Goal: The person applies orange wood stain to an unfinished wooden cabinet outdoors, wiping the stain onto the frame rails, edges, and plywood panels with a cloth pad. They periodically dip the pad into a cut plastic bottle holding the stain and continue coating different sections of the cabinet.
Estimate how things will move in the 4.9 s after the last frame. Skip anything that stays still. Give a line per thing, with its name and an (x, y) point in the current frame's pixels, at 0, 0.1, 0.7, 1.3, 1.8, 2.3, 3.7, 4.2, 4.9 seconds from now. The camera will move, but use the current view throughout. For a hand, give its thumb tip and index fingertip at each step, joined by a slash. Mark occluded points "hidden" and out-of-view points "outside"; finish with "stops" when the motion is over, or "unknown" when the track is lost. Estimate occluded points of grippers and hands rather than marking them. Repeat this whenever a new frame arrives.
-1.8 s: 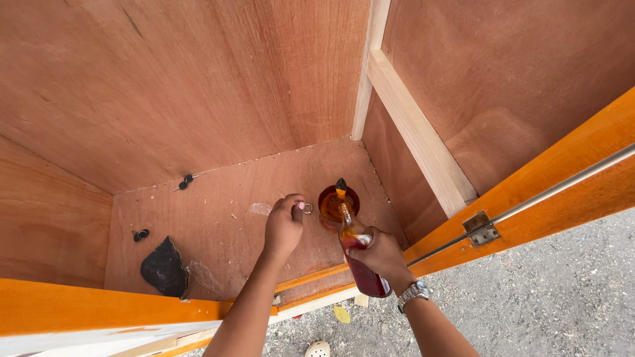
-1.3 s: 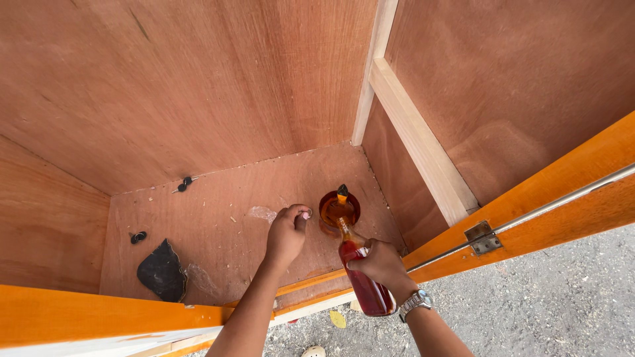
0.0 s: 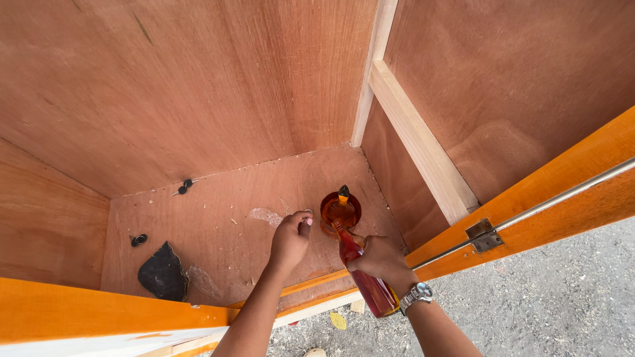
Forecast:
glass bottle of stain: (365, 275) (365, 275) (364, 277) (364, 277) (363, 279) (358, 284) (290, 240) (296, 236) (281, 242)
silver screw cap: (303, 226) (303, 227) (303, 232) (306, 233) (320, 226) (333, 237) hidden hidden (285, 217)
cut plastic bottle cup: (340, 212) (340, 212) (340, 212) (340, 212) (340, 212) (340, 212) (340, 212) (340, 212) (340, 229)
left hand: (309, 219)/(309, 213) (309, 221)/(309, 215) (309, 224)/(309, 220) (312, 225)/(312, 221) (326, 221)/(323, 212) (341, 235)/(337, 233) (292, 222)/(277, 213) (289, 221)/(285, 214) (306, 222)/(278, 211)
right hand: (350, 271)/(363, 258) (350, 271)/(360, 257) (350, 270)/(356, 257) (350, 270)/(358, 258) (349, 275)/(362, 260) (347, 285)/(358, 265) (288, 232)/(292, 224) (302, 258)/(314, 240) (325, 247)/(353, 219)

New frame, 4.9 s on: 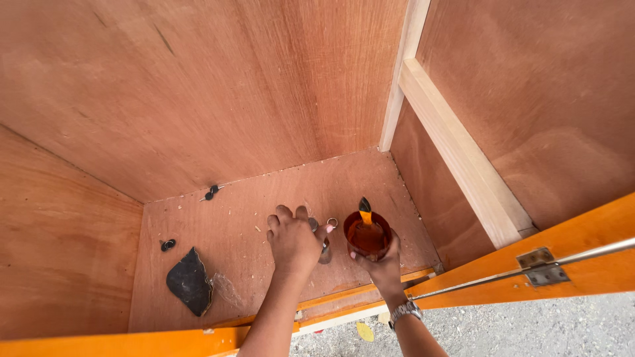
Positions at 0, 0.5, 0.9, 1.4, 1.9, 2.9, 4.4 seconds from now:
cut plastic bottle cup: (368, 237) (397, 321) outside outside outside (325, 109) outside
brush wrapped with cloth pad: (366, 215) (393, 315) outside outside hidden hidden hidden
left hand: (331, 229)/(302, 217) (389, 290)/(390, 265) (345, 326)/(324, 323) (192, 333)/(200, 345) unknown
right hand: (352, 254)/(382, 225) (361, 309)/(381, 248) (358, 352)/(369, 267) outside/(308, 269) (227, 310)/(266, 196) (316, 117)/outside (267, 322)/(321, 161)

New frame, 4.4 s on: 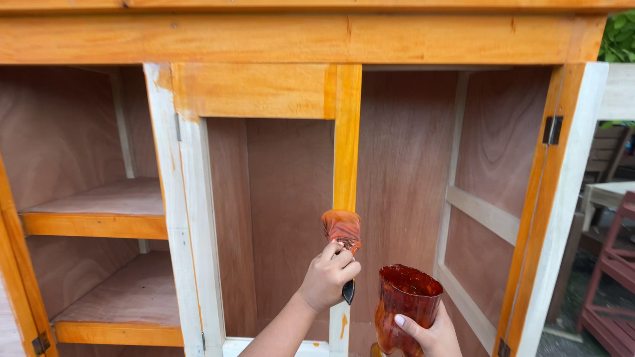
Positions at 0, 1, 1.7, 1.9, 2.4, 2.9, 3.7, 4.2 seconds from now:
cut plastic bottle cup: (407, 310) outside outside outside outside outside outside outside
brush wrapped with cloth pad: (343, 247) (339, 322) (341, 316) (347, 342) outside (334, 351) outside outside
left hand: (349, 271)/(351, 270) (342, 325)/(344, 319) (343, 319)/(341, 313) (349, 345)/(352, 338) outside outside/(340, 354) outside outside
right hand: (399, 316)/(413, 284) outside outside outside outside outside outside outside

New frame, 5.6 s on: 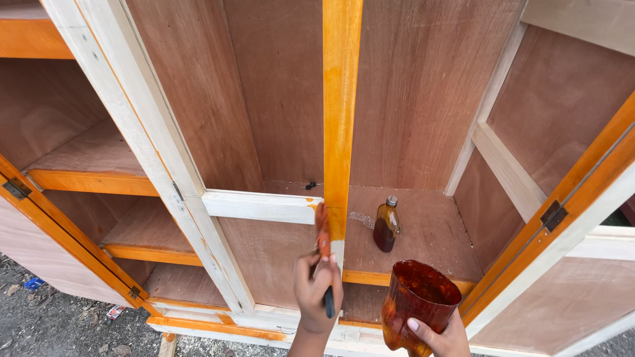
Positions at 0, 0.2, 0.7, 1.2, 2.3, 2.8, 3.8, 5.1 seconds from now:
cut plastic bottle cup: (417, 307) (414, 312) (405, 304) (393, 295) (411, 318) (397, 323) (384, 343) (385, 353)
brush wrapped with cloth pad: (324, 253) (331, 257) (334, 238) (338, 262) (328, 225) (341, 266) (334, 307) (307, 326)
left hand: (337, 261)/(333, 265) (343, 268)/(339, 274) (337, 264)/(335, 262) (343, 284)/(342, 282) (336, 222)/(329, 219) (345, 264)/(343, 266) (335, 310)/(340, 311) (307, 329)/(306, 327)
right hand: (411, 318)/(430, 287) (407, 323)/(430, 292) (396, 311)/(417, 286) (384, 301)/(403, 279) (398, 329)/(425, 303) (386, 330)/(409, 305) (376, 350)/(394, 329) outside/(397, 337)

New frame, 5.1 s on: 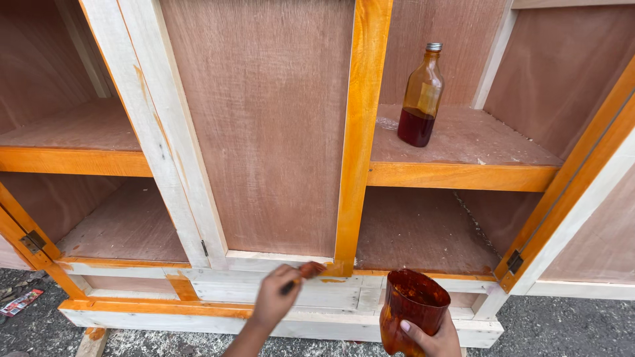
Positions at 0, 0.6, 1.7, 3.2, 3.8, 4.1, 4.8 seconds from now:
cut plastic bottle cup: (412, 312) (395, 317) (381, 318) (422, 326) (401, 328) (391, 329) (381, 329)
brush wrapped with cloth pad: (302, 276) (294, 354) (249, 307) (349, 306) (244, 277) (205, 281) (274, 276)
left hand: (303, 280)/(301, 277) (279, 331)/(285, 341) (240, 327)/(230, 305) (339, 325)/(341, 313) (236, 285)/(228, 290) (200, 291)/(193, 298) (288, 302)/(285, 293)
right hand: (404, 317)/(424, 292) (389, 324)/(405, 300) (374, 327)/(392, 299) (415, 339)/(434, 303) (394, 339)/(414, 310) (384, 339)/(403, 309) (375, 341)/(391, 308)

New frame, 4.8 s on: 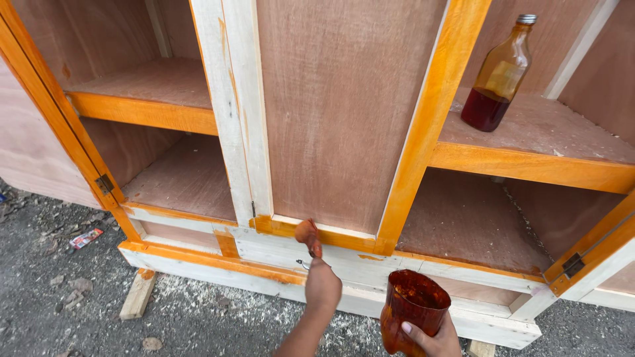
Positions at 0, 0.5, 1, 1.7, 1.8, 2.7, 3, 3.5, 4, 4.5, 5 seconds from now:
cut plastic bottle cup: (413, 312) (443, 312) (448, 315) (403, 299) (408, 300) (390, 283) (384, 284) (410, 293) (422, 280) (433, 296) (426, 296)
brush wrapped with cloth pad: (314, 248) (388, 269) (323, 251) (263, 241) (269, 227) (282, 219) (283, 210) (283, 213) (356, 229) (285, 214) (332, 227)
left hand: (325, 273)/(322, 265) (388, 295)/(386, 290) (315, 256)/(311, 259) (247, 256)/(247, 243) (253, 242)/(254, 232) (270, 230)/(269, 232) (270, 211)/(268, 213) (309, 227)/(304, 227) (343, 231)/(340, 232) (267, 214)/(266, 218) (320, 236)/(318, 237)
right hand: (407, 322)/(425, 294) (434, 322)/(456, 293) (440, 321)/(464, 296) (395, 308)/(415, 280) (399, 309)/(420, 282) (380, 292)/(401, 266) (374, 295)/(395, 267) (401, 301)/(420, 276) (412, 289)/(432, 264) (422, 305)/(444, 280) (417, 305)/(436, 280)

